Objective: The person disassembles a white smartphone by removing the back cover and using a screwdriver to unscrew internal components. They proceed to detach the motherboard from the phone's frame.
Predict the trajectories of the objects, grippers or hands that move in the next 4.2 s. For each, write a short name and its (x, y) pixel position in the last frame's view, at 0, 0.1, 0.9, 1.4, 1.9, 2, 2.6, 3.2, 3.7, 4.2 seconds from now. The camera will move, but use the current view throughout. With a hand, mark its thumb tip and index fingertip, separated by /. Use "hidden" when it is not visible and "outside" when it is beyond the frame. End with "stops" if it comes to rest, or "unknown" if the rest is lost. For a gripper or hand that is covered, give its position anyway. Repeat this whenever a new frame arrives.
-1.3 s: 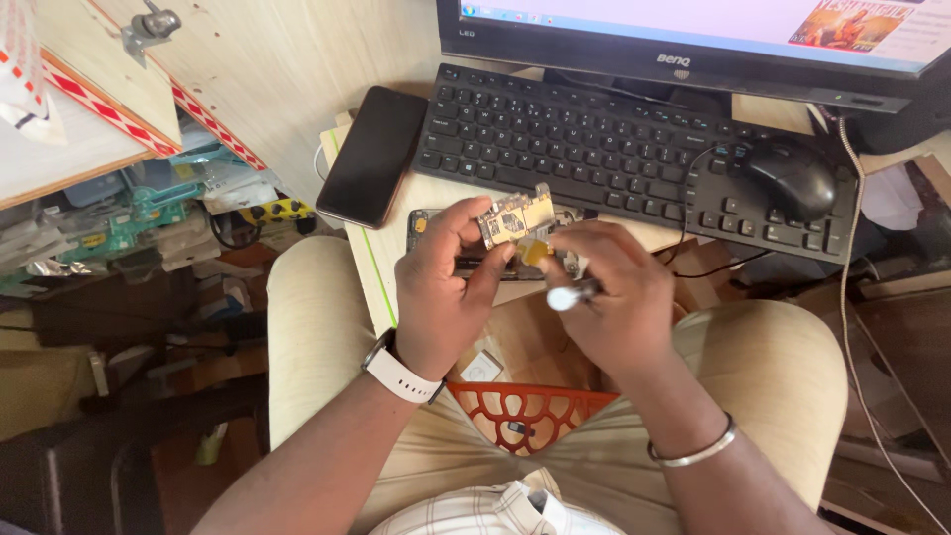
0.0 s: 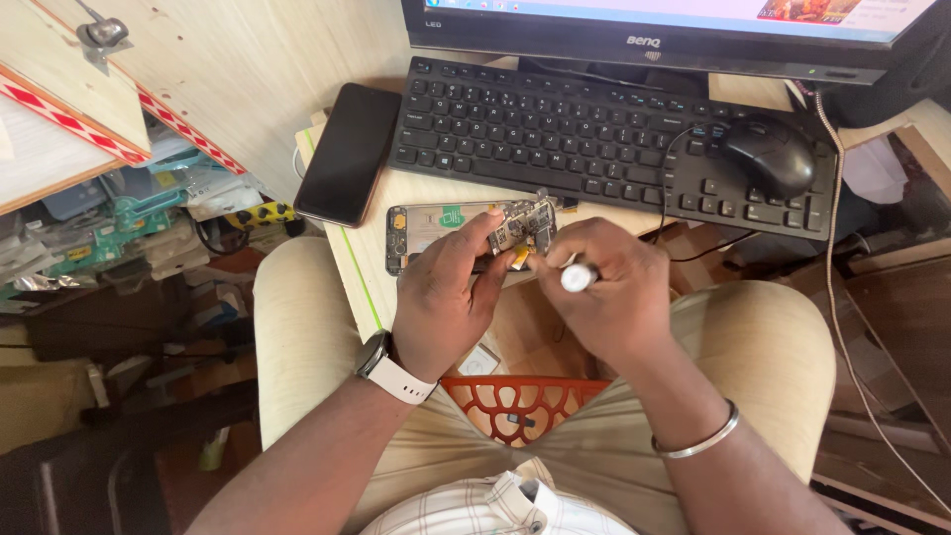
phone motherboard: (522, 224) (512, 215) (517, 226) (514, 230) (514, 236) (514, 237) (509, 245) (525, 251) stops
silver precision screwdriver: (578, 276) (568, 286) (604, 259) (607, 246) (602, 250) (601, 251) (591, 260) (600, 270) (591, 269) (598, 263)
left hand: (507, 255)/(494, 209) (499, 247)/(477, 199) (478, 238)/(487, 234) (502, 259)/(485, 198) (494, 256)/(478, 210) (495, 255)/(478, 213) (493, 258)/(478, 208) (507, 272)/(504, 231) (514, 275)/(514, 239) (512, 268)/(505, 218)
right hand: (537, 261)/(559, 262) (533, 264)/(552, 263) (538, 244)/(544, 228) (545, 248)/(539, 248) (543, 256)/(533, 250) (543, 258)/(533, 251) (533, 266)/(528, 270) (541, 259)/(559, 244) stops

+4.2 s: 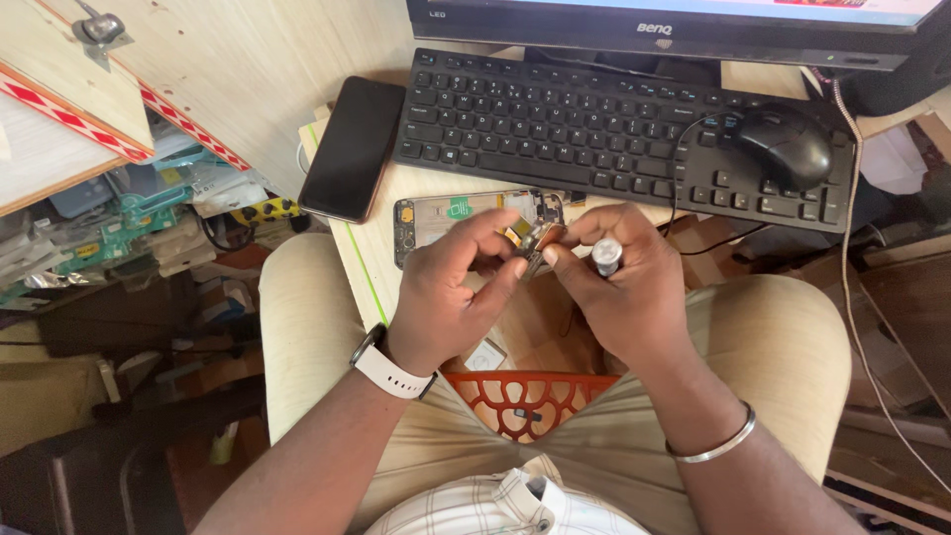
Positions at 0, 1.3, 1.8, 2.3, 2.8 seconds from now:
phone motherboard: (535, 244) (514, 218) (505, 226) stops
silver precision screwdriver: (606, 257) (596, 268) (561, 295) (542, 287) (536, 283)
left hand: (519, 263)/(511, 212) (502, 247)/(484, 215) (493, 238)/(474, 214) (485, 236)/(476, 228) (481, 230)/(472, 225)
right hand: (553, 253)/(571, 238) (536, 260)/(549, 233) (524, 265)/(537, 248) (527, 265)/(536, 246) (541, 272)/(537, 255)

